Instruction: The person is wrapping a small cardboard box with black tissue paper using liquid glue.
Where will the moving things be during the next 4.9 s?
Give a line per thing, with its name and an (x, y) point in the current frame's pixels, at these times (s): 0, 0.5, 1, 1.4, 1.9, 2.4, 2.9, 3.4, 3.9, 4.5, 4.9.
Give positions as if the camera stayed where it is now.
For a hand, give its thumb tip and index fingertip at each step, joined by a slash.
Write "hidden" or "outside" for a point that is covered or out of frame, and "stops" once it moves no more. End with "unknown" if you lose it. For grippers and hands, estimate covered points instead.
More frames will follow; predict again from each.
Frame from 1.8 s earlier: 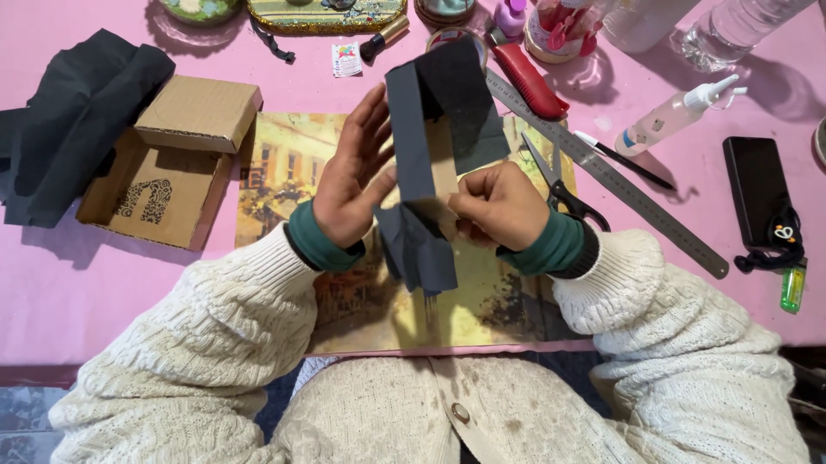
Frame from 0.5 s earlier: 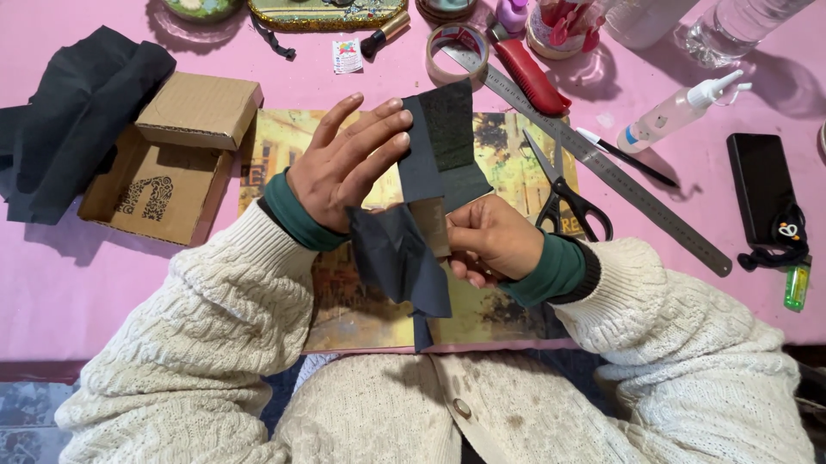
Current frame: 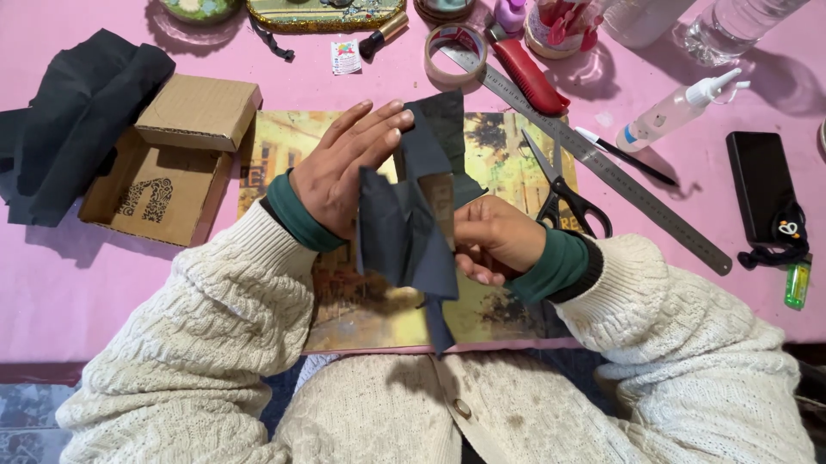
small cardboard box partly wrapped in black tissue paper: (425, 188) (409, 192) (406, 202) (407, 207) (418, 216) (417, 211) (413, 206) (422, 212) (419, 211) (427, 221) (428, 221)
clear plastic glue bottle with white nozzle: (670, 113) (670, 113) (670, 113) (672, 119) (686, 133) (555, 144) (573, 195) (655, 112) (637, 118) (535, 186) (532, 187)
left hand: (371, 168)/(406, 127) (383, 167)/(402, 141) (383, 179)/(398, 148) (392, 177)/(406, 138) (408, 176)/(429, 147) (410, 185)/(428, 146) (405, 184)/(418, 143) (417, 178)/(426, 135) (423, 173)/(432, 137) (422, 232)/(435, 143) (419, 255)/(435, 143)
right hand: (446, 238)/(458, 252) (430, 250)/(447, 267) (679, 102)/(797, 56) (634, 137)/(660, 121) (739, 160)/(762, 74) (560, 214)/(572, 115) (545, 250)/(558, 171) (703, 134)/(687, 68) (644, 179)/(646, 85) (501, 228)/(522, 153) (494, 224)/(521, 154)

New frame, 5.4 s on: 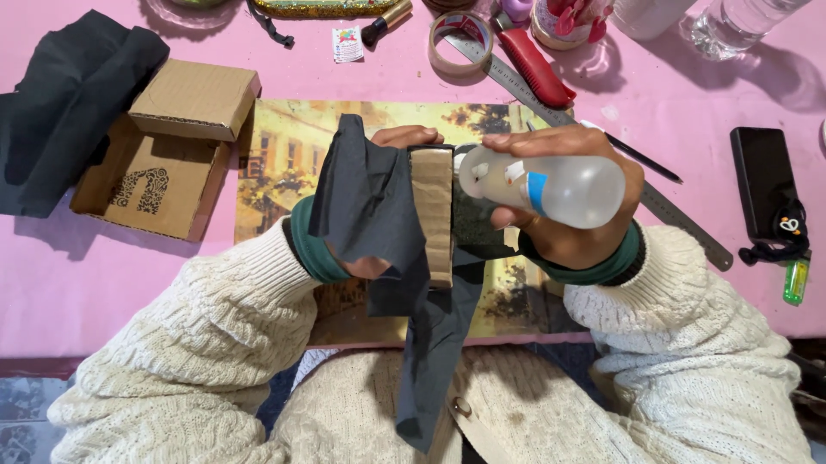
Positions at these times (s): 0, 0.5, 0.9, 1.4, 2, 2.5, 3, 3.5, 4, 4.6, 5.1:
clear plastic glue bottle with white nozzle: (538, 186) (528, 190) (530, 196) (514, 210) (532, 183) (527, 188) (519, 189) (526, 189) (527, 176) (504, 191) (558, 151)
left hand: (402, 248)/(423, 144) (416, 214)/(424, 133) (429, 185)/(429, 136) (419, 178)/(418, 148) (432, 229)/(424, 198) (421, 240)/(426, 204) (417, 240)/(422, 200) (416, 237)/(423, 196) (428, 226)/(423, 192) (436, 217)/(412, 179) (408, 192)/(400, 167)
right hand: (489, 222)/(522, 153) (481, 226)/(508, 157) (481, 231)/(513, 162) (474, 250)/(491, 195) (485, 239)/(501, 180) (479, 244)/(510, 184) (467, 239)/(487, 174) (479, 247)/(504, 203) (479, 235)/(499, 166) (450, 227)/(472, 164) (527, 197)/(557, 118)

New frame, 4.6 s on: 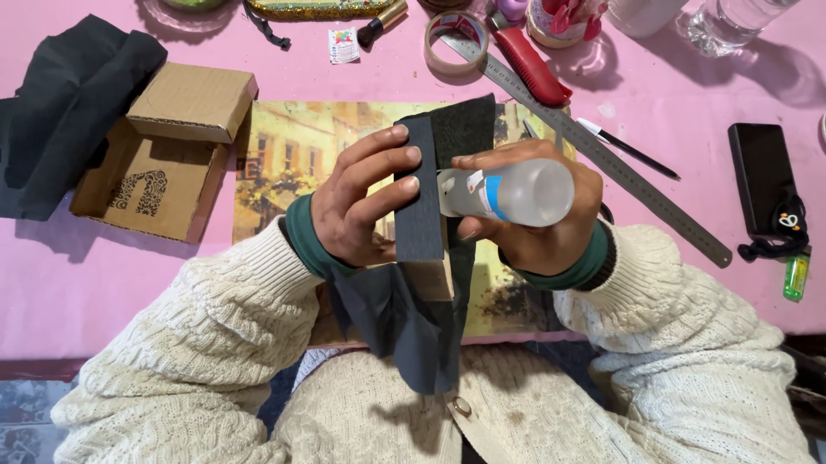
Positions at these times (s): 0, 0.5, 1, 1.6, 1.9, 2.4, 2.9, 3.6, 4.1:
clear plastic glue bottle with white nozzle: (505, 192) hidden hidden hidden (512, 192) hidden hidden hidden (542, 179)
left hand: (436, 217)/(412, 180) (409, 193)/(401, 168) (402, 186)/(400, 162) (414, 173)/(401, 127) (403, 159)/(405, 132) (408, 163)/(402, 130) (402, 163)/(404, 130) (421, 180)/(417, 129) (410, 178)/(409, 123)
right hand: (450, 228)/(472, 165) (527, 198)/(557, 119) (494, 223)/(516, 142) (500, 236)/(525, 150) (467, 231)/(492, 153) (490, 225)/(514, 149) (499, 221)/(531, 139) (475, 221)/(509, 143) (532, 200)/(520, 144)

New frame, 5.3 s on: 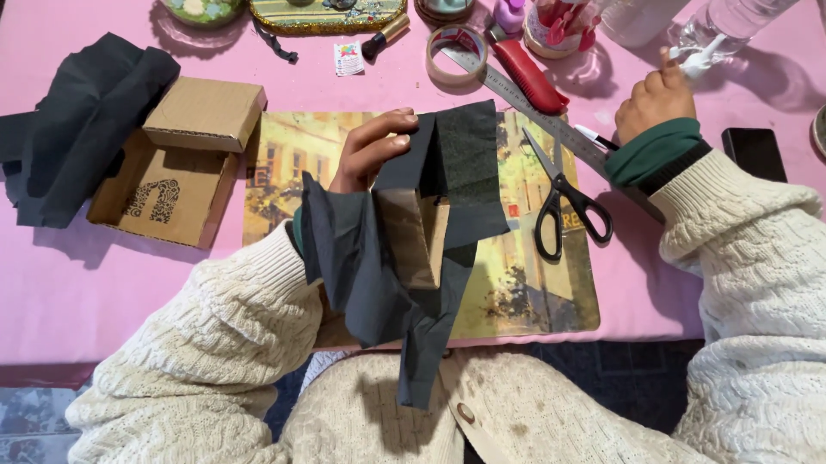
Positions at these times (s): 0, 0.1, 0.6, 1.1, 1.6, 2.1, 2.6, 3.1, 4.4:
small cardboard box partly wrapped in black tissue paper: (410, 204) (413, 207) (407, 209) (413, 207) (414, 206) (413, 207) (394, 228) stops
clear plastic glue bottle with white nozzle: (681, 77) (684, 78) (696, 99) (702, 78) (683, 81) (656, 107) stops
left hand: (413, 190)/(404, 145) (415, 197)/(405, 154) (407, 197)/(400, 160) (408, 194)/(405, 157) (415, 194)/(407, 157) (414, 200)/(404, 158) (382, 210)/(383, 183) (395, 205)/(392, 184) (389, 224)/(383, 208)
right hand: (633, 110)/(646, 103) (635, 108)/(647, 103) (633, 116)/(635, 100) (653, 115)/(659, 114) (641, 107)/(643, 102) (625, 135)/(602, 110) (480, 204)/(483, 204) (486, 216)/(454, 160) (478, 214)/(450, 170)

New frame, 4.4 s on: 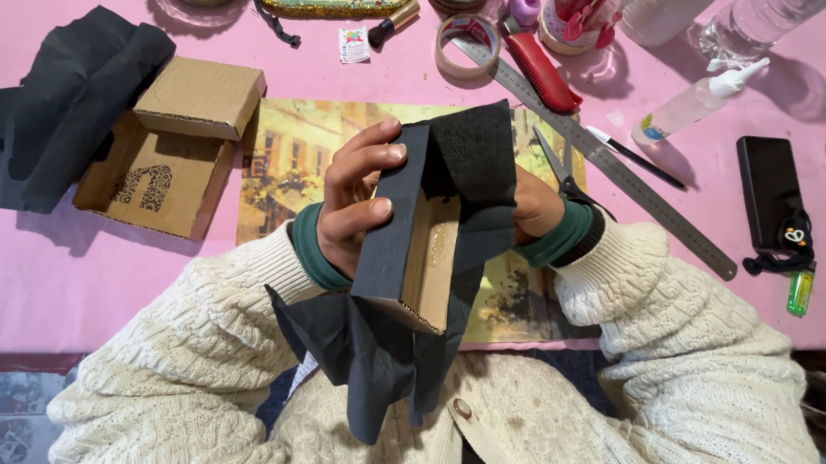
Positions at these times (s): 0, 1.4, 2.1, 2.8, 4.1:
left hand: (400, 220)/(395, 203) (388, 204)/(382, 182) (405, 198)/(398, 182) (421, 207)/(397, 182) (402, 236)/(407, 237)
right hand: (486, 210)/(458, 165) (489, 213)/(505, 175) (500, 208)/(479, 203) (488, 201)/(474, 209) (539, 205)/(474, 176)

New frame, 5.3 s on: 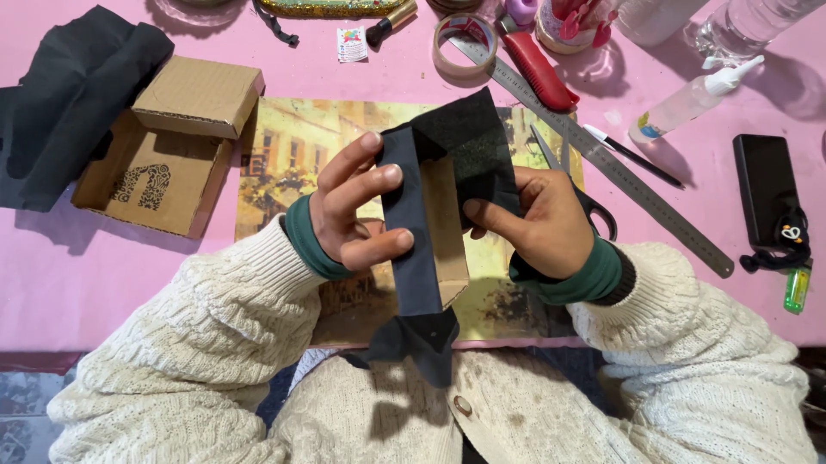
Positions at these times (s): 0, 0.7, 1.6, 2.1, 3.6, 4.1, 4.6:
small cardboard box partly wrapped in black tissue paper: (425, 219) (454, 193) (438, 209) (440, 211) (435, 214) (431, 203) (429, 203)
left hand: (413, 218)/(415, 239) (442, 269)/(404, 103) (412, 247)/(444, 180) (408, 249)/(436, 176) (394, 220)/(445, 188) (392, 204)/(438, 183) (392, 205)/(440, 185)
right hand: (474, 211)/(466, 205) (504, 183)/(503, 150) (537, 199)/(494, 142) (583, 196)/(465, 114) (522, 264)/(468, 185) (533, 265)/(459, 207) (525, 256)/(456, 202)

